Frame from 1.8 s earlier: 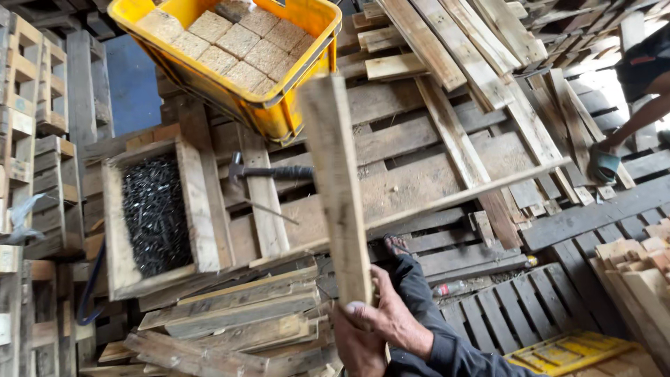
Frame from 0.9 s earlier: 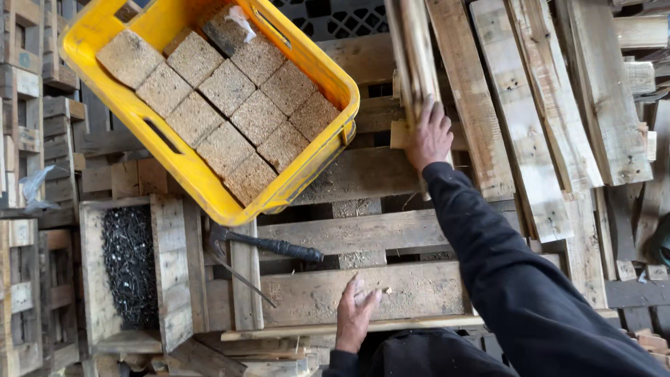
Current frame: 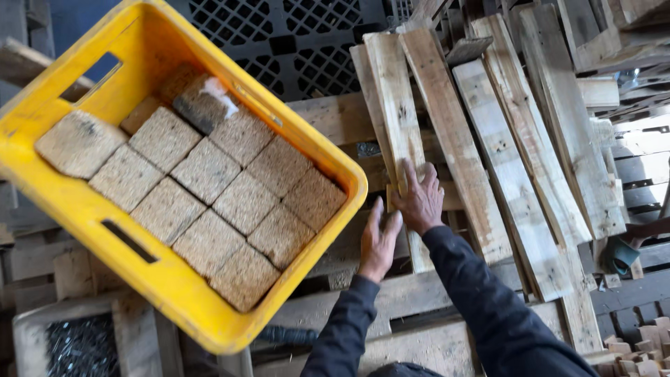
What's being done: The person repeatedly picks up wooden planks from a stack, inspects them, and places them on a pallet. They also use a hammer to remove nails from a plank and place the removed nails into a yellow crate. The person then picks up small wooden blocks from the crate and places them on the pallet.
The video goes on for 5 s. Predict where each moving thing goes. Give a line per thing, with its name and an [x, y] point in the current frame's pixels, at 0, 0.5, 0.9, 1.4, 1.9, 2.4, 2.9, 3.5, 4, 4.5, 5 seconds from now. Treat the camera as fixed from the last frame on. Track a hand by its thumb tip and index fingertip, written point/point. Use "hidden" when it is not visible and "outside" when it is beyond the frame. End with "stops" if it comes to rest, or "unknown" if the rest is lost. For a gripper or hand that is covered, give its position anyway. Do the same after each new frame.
bundle of pale wooden planks: [398, 136] [402, 139] [412, 138] [411, 135] [426, 171] stops
left hand: [398, 217]/[379, 199] [413, 165]/[389, 156] [424, 168]/[396, 139] [440, 247]/[424, 221] outside outside outside outside outside outside outside
right hand: [388, 189]/[406, 153] [416, 211]/[421, 174] [419, 214]/[429, 176] [416, 204]/[430, 163] outside outside outside outside outside outside outside

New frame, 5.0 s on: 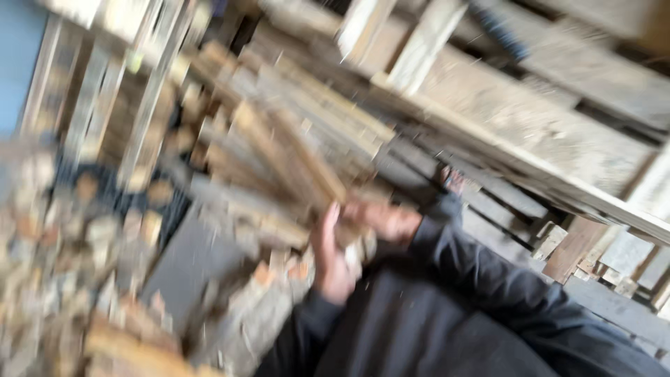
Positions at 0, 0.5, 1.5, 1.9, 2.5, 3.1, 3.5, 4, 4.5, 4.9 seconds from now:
bundle of weathered grey-brown planks: [298, 168] outside outside outside hidden hidden hidden hidden hidden hidden
pair of tan wooden planks: [269, 158] [269, 158] [269, 158] [269, 158] [269, 158] [269, 158] [268, 176] [260, 172] [256, 181] [229, 163]
wide dark-stained wooden plank: hidden hidden hidden hidden hidden hidden hidden [279, 169] [283, 171] [273, 149]
left hand: [351, 230]/[337, 203] [500, 227]/[499, 171] outside [507, 145]/[497, 132] [539, 130]/[537, 120] [340, 223]/[336, 219] [291, 188]/[287, 198] [293, 199]/[304, 197] [289, 211]/[302, 208] [268, 195]/[284, 190]
right hand: [339, 214]/[333, 220] [546, 202]/[562, 141] outside outside [526, 114]/[522, 122] [345, 194]/[352, 199] [312, 192]/[321, 176] [300, 201]/[303, 195] [292, 186]/[301, 175] [296, 165]/[305, 153]

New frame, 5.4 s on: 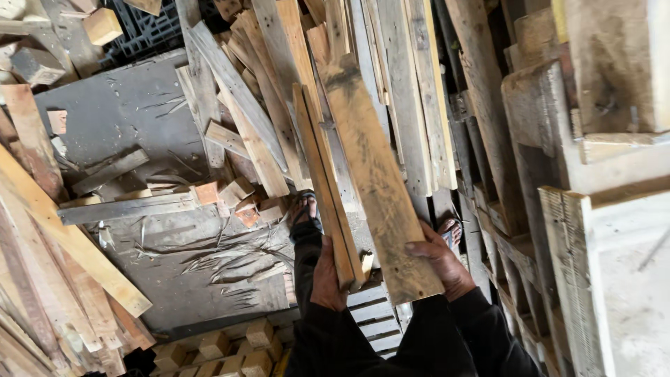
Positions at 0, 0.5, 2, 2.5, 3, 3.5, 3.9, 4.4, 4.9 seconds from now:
pair of tan wooden planks: [327, 188] [345, 242] hidden hidden hidden [408, 320] [408, 320] [407, 317] [441, 272]
wide dark-stained wooden plank: [377, 178] [427, 192] hidden hidden [487, 331] [624, 267] [620, 293] [609, 292] [601, 264]
left hand: [324, 232]/[352, 233] [318, 234]/[350, 248] unknown
right hand: [406, 242]/[394, 218] [450, 195]/[430, 201] unknown

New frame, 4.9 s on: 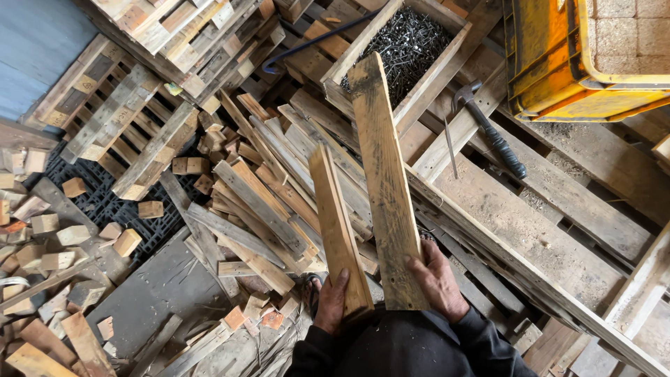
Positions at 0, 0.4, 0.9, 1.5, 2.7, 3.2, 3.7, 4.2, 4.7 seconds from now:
pair of tan wooden planks: [337, 230] [338, 195] [373, 173] [369, 163] [376, 165] [367, 163] [300, 212] [301, 218] [309, 223]
wide dark-stained wooden plank: [385, 183] [386, 181] [401, 186] [397, 165] [403, 166] [394, 166] [317, 202] [313, 212] [334, 217]
left hand: [343, 272]/[350, 271] [354, 270]/[351, 254] [379, 255]/[360, 226] [354, 186]/[383, 192] [363, 187]/[391, 195] [392, 219]/[362, 212] [359, 269]/[345, 262] [325, 239]/[325, 240] [347, 242]/[339, 244]
right hand: [410, 259]/[409, 247] [408, 250]/[404, 236] [405, 238]/[391, 230] [416, 187]/[401, 163] [412, 196]/[407, 169] [392, 229]/[383, 221] [367, 284]/[357, 246] [329, 250]/[329, 234] [351, 226]/[355, 217]

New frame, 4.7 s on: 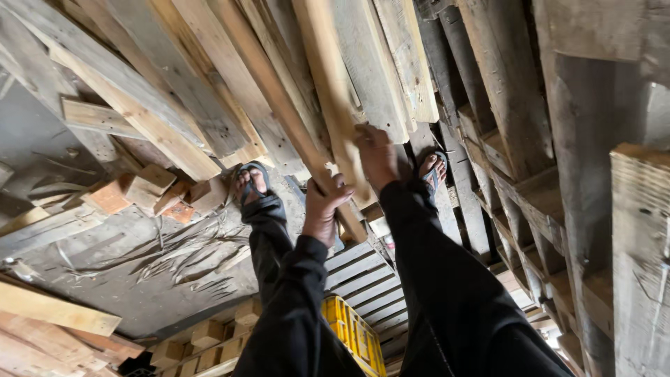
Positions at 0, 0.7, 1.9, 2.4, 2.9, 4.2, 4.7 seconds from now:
pair of tan wooden planks: [277, 105] [275, 94] [296, 185] outside hidden outside outside
wide dark-stained wooden plank: [333, 94] [348, 81] [343, 182] outside hidden outside outside
left hand: [351, 186]/[330, 165] [343, 170]/[308, 157] [342, 218]/[352, 203] outside outside outside outside
right hand: [360, 128]/[373, 111] [370, 137]/[389, 124] [371, 256]/[324, 244] outside unknown

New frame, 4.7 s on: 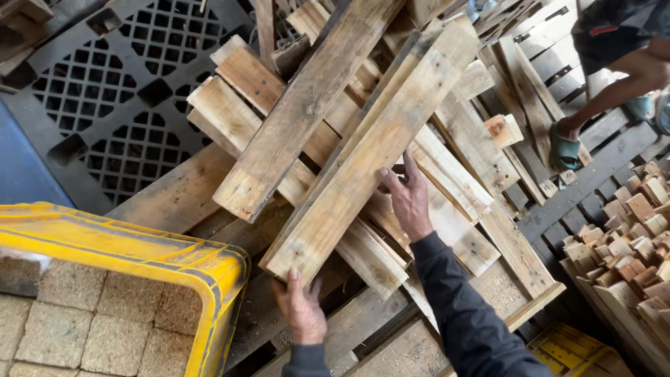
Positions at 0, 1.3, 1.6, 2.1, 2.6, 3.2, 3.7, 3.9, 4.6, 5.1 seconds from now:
left hand: [292, 272]/[273, 265] [352, 336]/[340, 328] outside outside outside outside outside outside outside outside
right hand: [385, 173]/[406, 145] [327, 320]/[329, 321] outside outside outside outside outside outside outside outside

